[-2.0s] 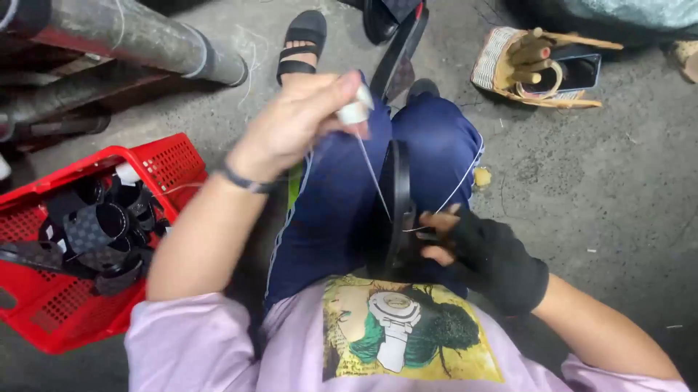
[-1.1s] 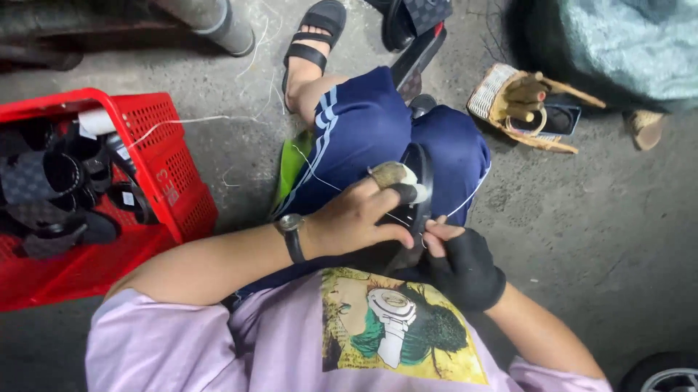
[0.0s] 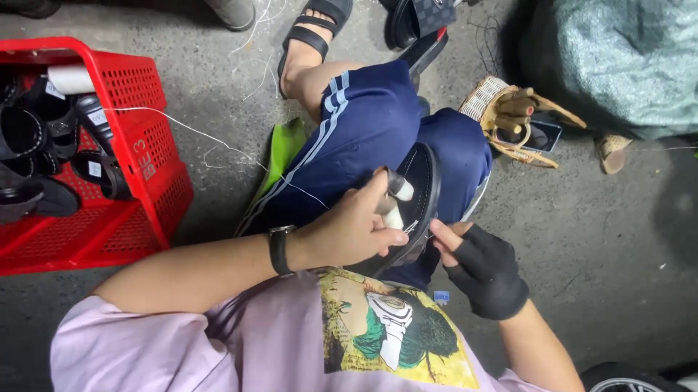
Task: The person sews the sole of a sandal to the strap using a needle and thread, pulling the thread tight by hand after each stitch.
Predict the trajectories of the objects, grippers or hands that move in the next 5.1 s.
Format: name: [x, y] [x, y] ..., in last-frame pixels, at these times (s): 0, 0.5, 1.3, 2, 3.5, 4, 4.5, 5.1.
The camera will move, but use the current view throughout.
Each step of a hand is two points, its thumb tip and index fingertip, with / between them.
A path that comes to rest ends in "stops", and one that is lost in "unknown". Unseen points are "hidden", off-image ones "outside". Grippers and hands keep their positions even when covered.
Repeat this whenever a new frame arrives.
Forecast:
black sandal: [412, 207] [421, 209] [412, 207] [424, 214] [415, 202] [428, 198] [429, 194] [432, 232]
wooden-handled sewing awl: [438, 236] [460, 255] [456, 243] [452, 234] [442, 227] [460, 260] [480, 255] [459, 261]
white thread: [300, 191] [329, 191] [440, 237] [474, 97] [306, 211] [341, 186] stops
left hand: [403, 238]/[395, 179] [427, 256]/[414, 253] [401, 259]/[388, 257] [482, 145]/[480, 159] [412, 231]/[409, 193] [436, 237]/[438, 240] [441, 252]/[416, 231] [477, 223]/[460, 223]
right hand: [440, 247]/[432, 224] [473, 272]/[463, 252] [556, 231]/[561, 237] [458, 249]/[446, 236] [434, 234]/[435, 210] [477, 273]/[456, 253] [490, 262]/[486, 252] [440, 257]/[443, 248]

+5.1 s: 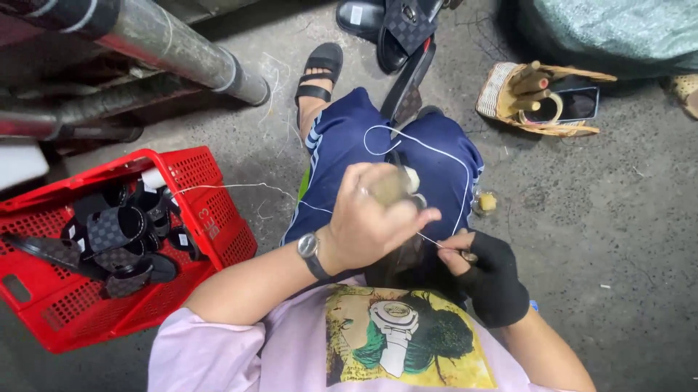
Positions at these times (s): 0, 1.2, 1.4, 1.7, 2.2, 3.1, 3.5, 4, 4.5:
black sandal: [404, 234] [404, 234] [399, 216] [397, 219] [401, 262] [378, 250] [392, 244] [396, 232] [377, 266]
wooden-handled sewing awl: [458, 253] [439, 250] [424, 235] [434, 224] [457, 275] [473, 266] [428, 258] [417, 235] [425, 259]
white thread: [316, 207] [383, 202] [389, 178] [364, 163] [295, 222] [417, 257] [324, 224] [322, 211] [296, 272]
left hand: [427, 209]/[411, 212] [383, 196]/[389, 214] [382, 95]/[393, 127] [350, 90]/[346, 99] [418, 311]/[404, 258] [393, 283]/[375, 256] [406, 282]/[384, 241] [415, 270]/[400, 230] [379, 310]/[393, 298]
right hand: [438, 252]/[439, 243] [438, 262]/[429, 244] [436, 247]/[422, 239] [424, 229]/[418, 212] [429, 269]/[438, 259] [462, 255]/[475, 241] [424, 269]/[409, 244] [419, 243]/[416, 227] [419, 262]/[427, 250]

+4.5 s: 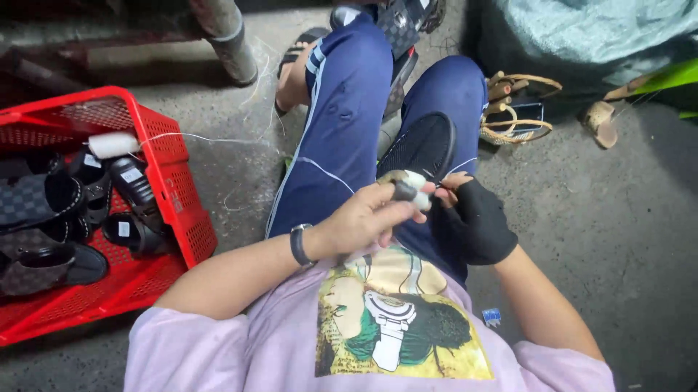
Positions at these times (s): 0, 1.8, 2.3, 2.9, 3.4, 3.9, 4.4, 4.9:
black sandal: [417, 163] [390, 162] [443, 116] [430, 120] [427, 134] [421, 127] [420, 124] [423, 122]
wooden-handled sewing awl: [443, 188] outside [452, 182] [441, 155] [439, 161] [442, 159] [459, 172] hidden
white thread: [327, 174] [587, 158] [359, 110] [374, 93] [355, 112] [328, 149] [346, 130] [448, 144]
left hand: [419, 207]/[430, 198] [385, 186]/[371, 164] [433, 132]/[430, 148] [432, 143]/[414, 111] [449, 161]/[432, 117] [425, 155]/[421, 150] [428, 154]/[427, 155] [421, 169]/[405, 142]
right hand: [437, 191]/[445, 179] outside [447, 188]/[441, 174] [448, 168]/[431, 140] [438, 165]/[437, 147] [434, 170]/[442, 147] [488, 190]/[458, 164] [614, 110]/[595, 115]

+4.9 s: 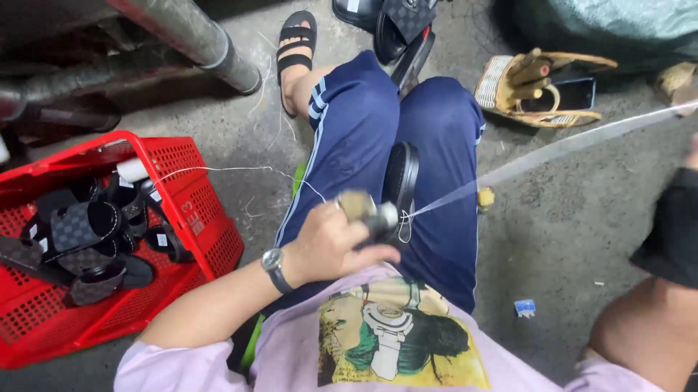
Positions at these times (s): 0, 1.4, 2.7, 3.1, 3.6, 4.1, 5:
black sandal: [399, 194] [404, 192] [399, 194] [413, 180] [414, 184] [406, 184] [405, 199]
wooden-handled sewing awl: hidden [431, 203] [433, 213] [449, 202] [447, 215] [436, 221] [444, 220]
white thread: [436, 204] [323, 169] [310, 180] [318, 182] [322, 198] [321, 192] [291, 112]
left hand: [396, 252]/[380, 216] [430, 219]/[408, 177] [408, 218]/[398, 181] [420, 221]/[406, 211] [420, 215]/[413, 194] [407, 238]/[391, 245] [442, 99]/[448, 125]
right hand: [655, 160]/[633, 154] [436, 208]/[430, 188] [437, 222]/[426, 194] [447, 207]/[448, 191] [455, 227]/[442, 199] [449, 226]/[436, 206] [432, 205]/[420, 174]

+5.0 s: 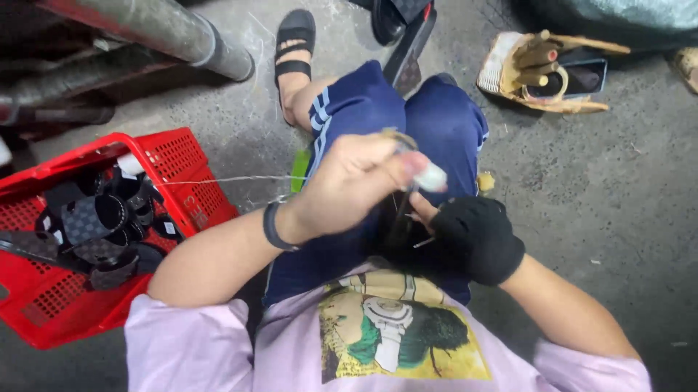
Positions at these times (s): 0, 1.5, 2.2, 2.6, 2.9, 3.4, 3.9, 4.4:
black sandal: [397, 218] [412, 198] [400, 204] [399, 221] [403, 195] [398, 203] [395, 199] [402, 200]
wooden-handled sewing awl: [434, 238] [453, 221] [449, 227] [447, 230] [434, 205] [429, 200] [436, 209] [470, 204]
white thread: [273, 177] [318, 216] [444, 196] [299, 174] [390, 152] [332, 146] [304, 204] [377, 202]
left hand: [418, 163]/[427, 180] [425, 226]/[417, 207] [390, 236]/[358, 216] [422, 181]/[409, 207] [372, 105]/[365, 116] [416, 219]/[399, 181] [397, 208]/[396, 189] [367, 173]/[373, 152]
right hand: [424, 221]/[411, 195] [471, 237]/[453, 214] [562, 177]/[562, 155] [437, 219]/[436, 191] [433, 214]/[425, 182] [442, 207]/[437, 195] [425, 216]/[427, 195] [483, 218]/[457, 185]

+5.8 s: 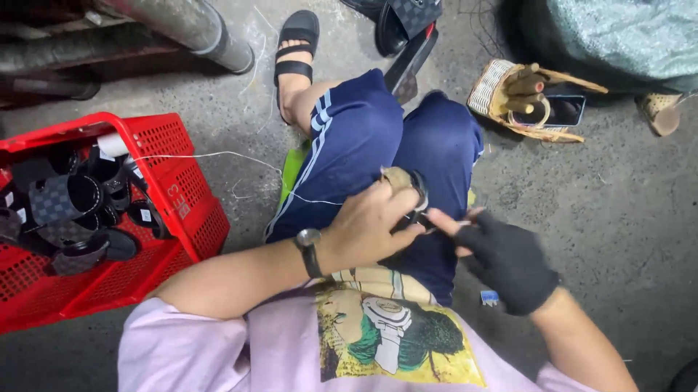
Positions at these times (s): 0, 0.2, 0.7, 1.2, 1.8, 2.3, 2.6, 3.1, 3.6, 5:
black sandal: [410, 212] [406, 203] [403, 210] [396, 229] [395, 216] [402, 210] [401, 211] [403, 212] [400, 207] [405, 205]
wooden-handled sewing awl: [445, 228] [455, 235] [443, 239] [432, 244] [426, 216] [439, 217] [475, 220] [433, 217] [434, 213] hidden
white thread: [316, 201] [319, 199] [453, 211] [310, 171] [321, 169] [321, 178] [432, 218] [327, 184] [319, 181] [433, 197]
left hand: [419, 227]/[418, 205] [407, 219]/[408, 226] [402, 246]/[374, 223] [457, 179]/[450, 199] [393, 232]/[385, 196] [418, 232]/[407, 190] [414, 232]/[396, 198] [408, 230]/[394, 201] [412, 226]/[394, 197] [407, 239]/[385, 231]
right hand: [464, 245]/[442, 214] [473, 255]/[438, 231] [624, 188]/[617, 174] [425, 229]/[422, 225] [443, 232]/[424, 208] [432, 225]/[431, 197] [478, 239]/[455, 205] [451, 237]/[424, 203] [427, 220]/[429, 201] [663, 162]/[625, 151]

